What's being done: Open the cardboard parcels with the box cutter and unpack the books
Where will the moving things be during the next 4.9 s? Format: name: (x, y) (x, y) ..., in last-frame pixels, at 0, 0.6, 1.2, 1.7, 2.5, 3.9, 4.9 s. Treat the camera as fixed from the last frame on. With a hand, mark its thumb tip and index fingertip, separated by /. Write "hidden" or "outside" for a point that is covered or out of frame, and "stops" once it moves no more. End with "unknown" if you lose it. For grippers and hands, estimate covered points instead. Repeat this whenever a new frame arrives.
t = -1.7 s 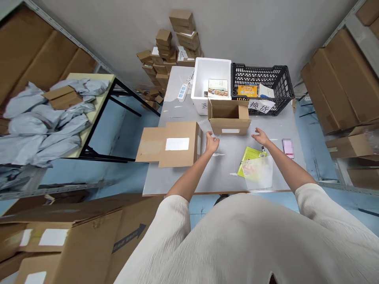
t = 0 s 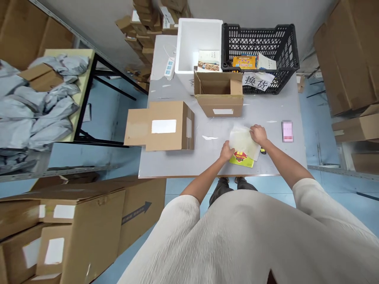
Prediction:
translucent white wrapping sheet: (244, 142) (227, 123) (221, 124) (219, 100) (220, 87) (213, 85) (213, 85)
left hand: (234, 149)/(231, 141) (226, 135)/(228, 126) (219, 123)/(222, 117) (219, 111)/(219, 95) (212, 95)/(216, 87) (233, 148)/(236, 142) (233, 141)/(235, 135)
right hand: (251, 131)/(250, 132) (233, 124)/(235, 111) (222, 126)/(221, 119) (223, 101)/(223, 100) (221, 92)/(221, 94) (249, 147)/(248, 139) (243, 139)/(241, 139)

